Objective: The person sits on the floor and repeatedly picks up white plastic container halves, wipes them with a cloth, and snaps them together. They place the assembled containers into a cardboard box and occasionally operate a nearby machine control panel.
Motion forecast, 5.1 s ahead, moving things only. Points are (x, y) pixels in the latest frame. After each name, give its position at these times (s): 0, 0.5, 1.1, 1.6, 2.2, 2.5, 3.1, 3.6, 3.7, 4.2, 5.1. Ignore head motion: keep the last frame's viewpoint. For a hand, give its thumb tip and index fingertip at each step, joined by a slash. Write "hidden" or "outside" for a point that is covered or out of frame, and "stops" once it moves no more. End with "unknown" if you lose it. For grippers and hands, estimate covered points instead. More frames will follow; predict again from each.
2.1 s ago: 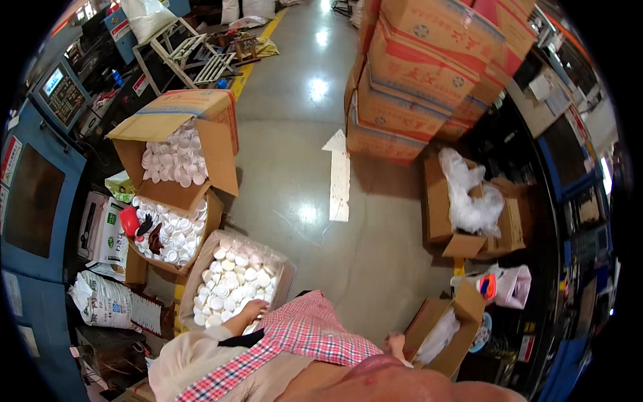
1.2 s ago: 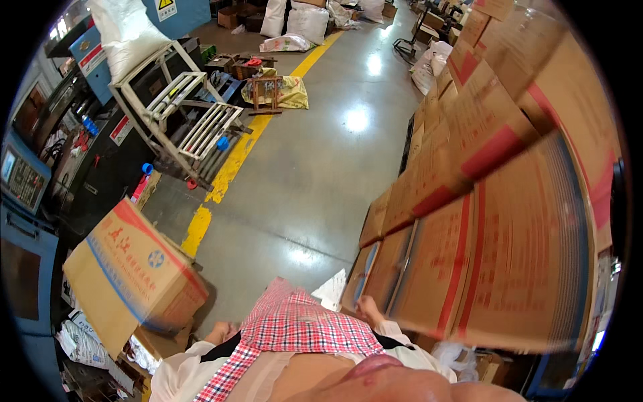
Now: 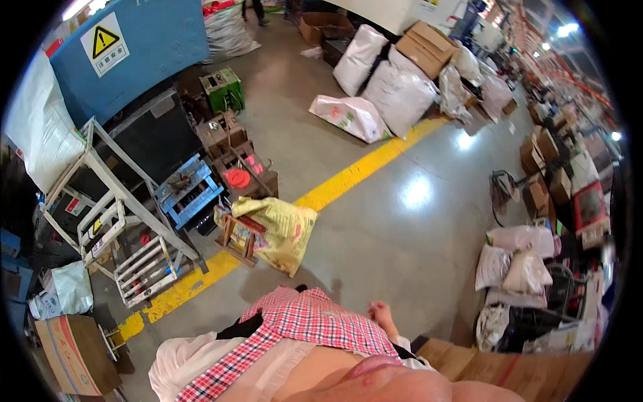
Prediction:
left hand: (257, 303)/(257, 308) (282, 206)/(286, 210) (240, 98)/(243, 99) (237, 82)/(239, 85) (225, 3)/(226, 4) outside outside outside outside outside outside
right hand: (370, 303)/(368, 307) (401, 190)/(404, 192) (342, 78)/(340, 80) (275, 33)/(271, 33) (302, 15)/(301, 14) outside (285, 10)/(286, 10) outside outside outside outside

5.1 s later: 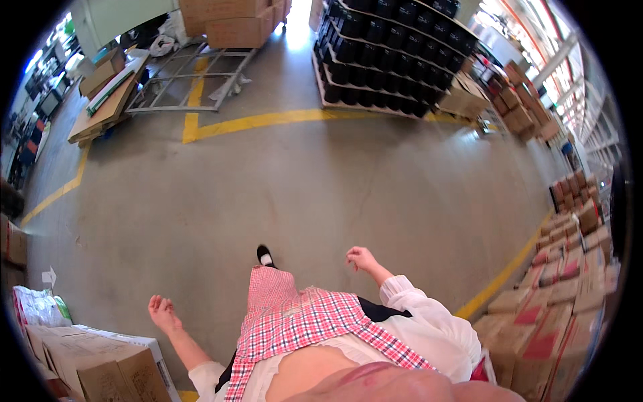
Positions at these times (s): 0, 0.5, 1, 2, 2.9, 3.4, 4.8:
thin metal blade: hidden hidden hidden (314, 13) outside hidden hidden
left hand: (164, 299)/(155, 295) (195, 89)/(189, 87) (204, 56)/(201, 54) outside outside outside outside
right hand: (350, 258)/(348, 259) (362, 197)/(362, 199) (295, 58)/(294, 60) (311, 13)/(310, 14) outside outside outside

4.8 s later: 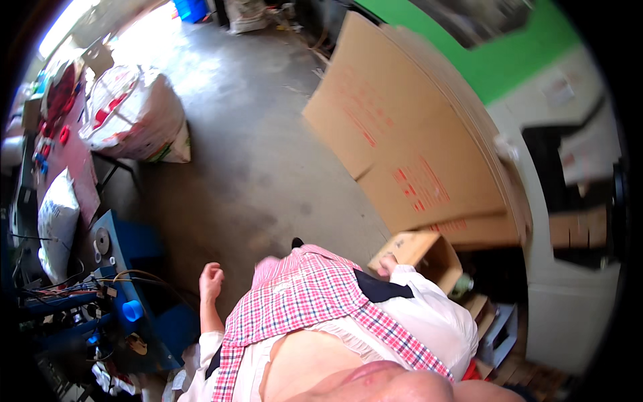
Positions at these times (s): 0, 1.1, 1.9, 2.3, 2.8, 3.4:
thin metal blade: hidden (264, 11) hidden hidden (132, 28) (123, 43)
red valve handle: hidden outside (280, 13) (278, 12) hidden hidden
left hand: (220, 271)/(219, 266) (212, 102)/(212, 103) (213, 28)/(214, 30) (207, 24)/(207, 28) (134, 27)/(134, 28) (122, 43)/(123, 44)
right hand: (380, 259)/(380, 259) (271, 10)/(275, 13) (277, 20)/(286, 16) (274, 14)/(280, 15) (207, 1)/(208, 3) outside

